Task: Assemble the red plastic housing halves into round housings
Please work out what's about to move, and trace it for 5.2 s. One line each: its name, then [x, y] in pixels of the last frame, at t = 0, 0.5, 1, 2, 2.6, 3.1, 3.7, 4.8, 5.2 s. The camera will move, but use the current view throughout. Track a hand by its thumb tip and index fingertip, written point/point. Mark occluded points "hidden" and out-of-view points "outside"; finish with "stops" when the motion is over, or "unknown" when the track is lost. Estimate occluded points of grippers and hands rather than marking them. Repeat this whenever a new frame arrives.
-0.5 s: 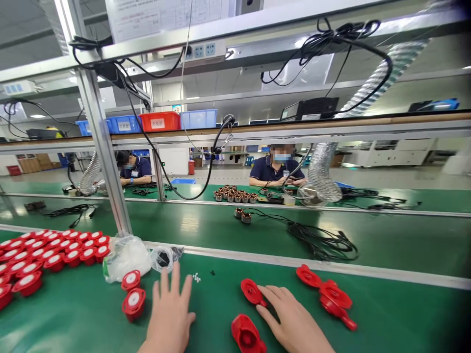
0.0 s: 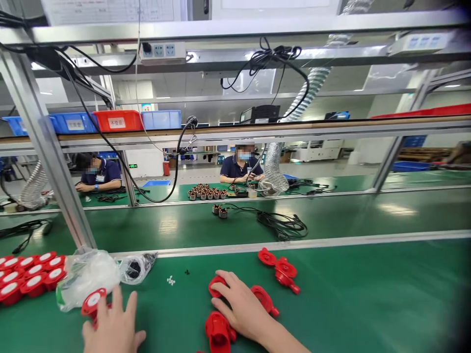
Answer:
red housing lid with spout: [217, 286] [227, 296] [221, 301] [208, 288] [195, 316] [193, 318] [189, 320] [187, 321] [192, 310]
red housing half with white disc: [146, 316] [191, 304] [189, 300] [190, 314] [187, 318] [187, 318] [186, 320] [185, 319] [186, 309]
left hand: [127, 327]/[133, 298] [178, 321]/[198, 304] [197, 311]/[192, 287] [210, 331]/[198, 312] [208, 343]/[213, 326] [206, 346]/[208, 329] [206, 344]/[201, 328] [204, 328]/[200, 326] [188, 324]/[193, 288]
right hand: [216, 299]/[213, 293] [221, 305]/[221, 281] [214, 302]/[215, 299] [217, 306]/[210, 279] [211, 340]/[199, 302] [213, 341]/[197, 304] [212, 338]/[196, 307] [201, 334]/[194, 313] [207, 321]/[199, 293]

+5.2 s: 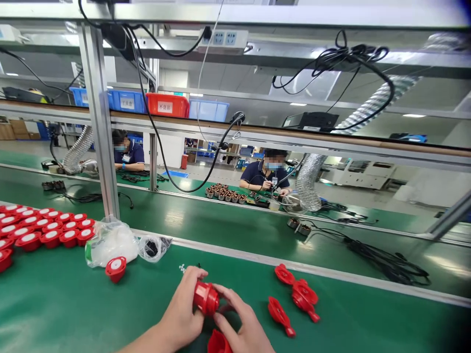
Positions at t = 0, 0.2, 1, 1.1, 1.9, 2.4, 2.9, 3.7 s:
red housing lid with spout: [212, 300] [216, 296] [211, 301] [235, 329] [235, 329] [235, 329] [235, 329] hidden
red housing half with white disc: [202, 297] [203, 295] [211, 301] [240, 335] stops
red housing lid with spout: [279, 314] [279, 314] [257, 304] [254, 303] [254, 288] [254, 286] [252, 286] [215, 311]
red housing half with white disc: [116, 268] [116, 268] [116, 268] [116, 268] [210, 301] [208, 301] [203, 307] [206, 313]
left hand: [198, 310]/[208, 279] [203, 306]/[206, 274] [203, 303]/[215, 288] [187, 282]/[191, 268] [199, 311]/[214, 307] [207, 309]/[209, 281] [221, 329]/[206, 315] [223, 334]/[222, 319]
right hand: [218, 314]/[213, 286] [216, 310]/[213, 284] [250, 295]/[255, 275] [247, 295]/[250, 277] [256, 267]/[242, 278] [249, 273]/[249, 280] [248, 281]/[244, 280] [222, 334]/[214, 295]

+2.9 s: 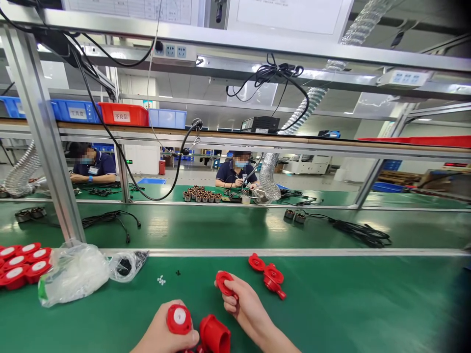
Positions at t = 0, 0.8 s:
red housing lid with spout: [225, 284] [190, 320]
left hand: [199, 336]/[185, 327] [200, 342]/[199, 326]
right hand: [222, 280]/[219, 279] [199, 342]/[189, 304]

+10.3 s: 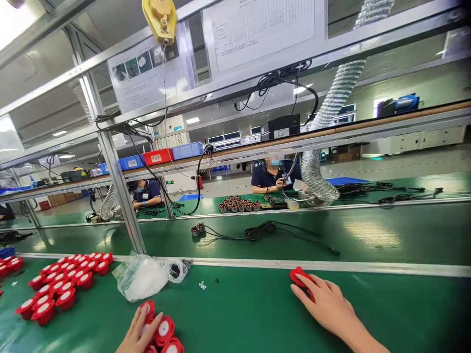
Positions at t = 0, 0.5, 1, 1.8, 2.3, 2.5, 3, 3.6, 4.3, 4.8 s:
red housing lid with spout: [299, 277] [284, 294] [269, 298] [250, 320] [250, 293] [251, 294] [241, 293] [225, 314] [222, 320] [220, 323]
red housing half with white disc: hidden [208, 331] [213, 322] [219, 309] [222, 313] [218, 304] [220, 308] [215, 309] [215, 317] [216, 322]
right hand: [296, 285]/[297, 275] [274, 311]/[278, 288] [278, 308]/[268, 298] [257, 329]/[261, 328] [261, 290]/[257, 300] [259, 293]/[257, 299] [260, 309]/[250, 291] outside/[238, 317] outside/[235, 322] outside/[234, 327]

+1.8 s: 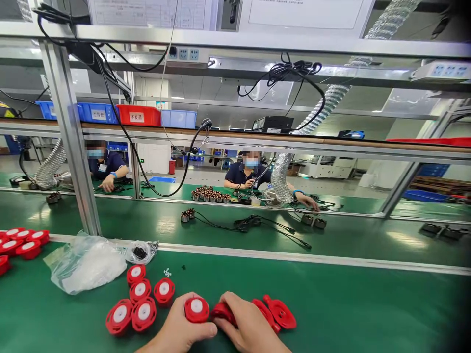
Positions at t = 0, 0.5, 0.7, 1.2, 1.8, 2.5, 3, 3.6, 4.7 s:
red housing lid with spout: [223, 314] [231, 289] [231, 289] [221, 289] [208, 319] [202, 326] [198, 327] [193, 334] [212, 308]
red housing half with white disc: [197, 309] [203, 319] [200, 308] [201, 312] [199, 318] [196, 324] [193, 326] [186, 331] [200, 306]
left hand: [215, 331]/[204, 307] [214, 325]/[215, 314] [219, 330]/[210, 316] [220, 338]/[205, 315] [216, 350]/[223, 340] [214, 347]/[211, 338] [211, 349]/[207, 336] [211, 352]/[206, 336] [202, 317]/[201, 288]
right hand: [220, 316]/[223, 314] [232, 280]/[225, 288] [230, 282]/[224, 287] [230, 299]/[219, 280] [219, 352]/[209, 310] outside/[205, 316] outside/[203, 322] outside/[202, 324] [219, 326]/[215, 292]

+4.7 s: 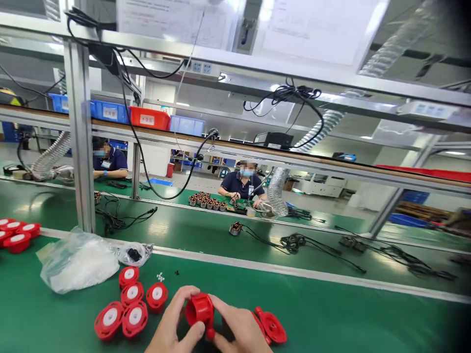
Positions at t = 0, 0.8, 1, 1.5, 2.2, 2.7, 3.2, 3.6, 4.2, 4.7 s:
red housing lid with spout: [208, 314] [208, 329] [220, 312] stops
red housing lid with spout: [250, 325] [250, 325] [252, 321] [256, 315] [235, 297] [233, 282] [201, 333] [196, 340] [193, 340] [206, 314]
red housing half with white disc: [197, 311] [214, 319] [222, 302] stops
red housing half with white disc: [157, 295] [157, 295] [161, 293] [203, 334] [188, 322] [190, 323] [189, 334] [188, 337] [188, 337] [192, 310]
left hand: [195, 324]/[196, 294] [192, 339]/[210, 302] [164, 317]/[177, 284] outside/[205, 307] [205, 350]/[198, 319] [207, 349]/[197, 325] outside/[200, 342] outside/[200, 345] outside/[202, 348] [199, 331]/[197, 300]
right hand: [211, 335]/[209, 299] [232, 313]/[239, 304] [237, 325]/[239, 294] [250, 331]/[253, 314] [234, 289]/[227, 288] [240, 299]/[231, 275] outside/[202, 322] outside/[198, 325] outside/[199, 324] [211, 332]/[207, 307]

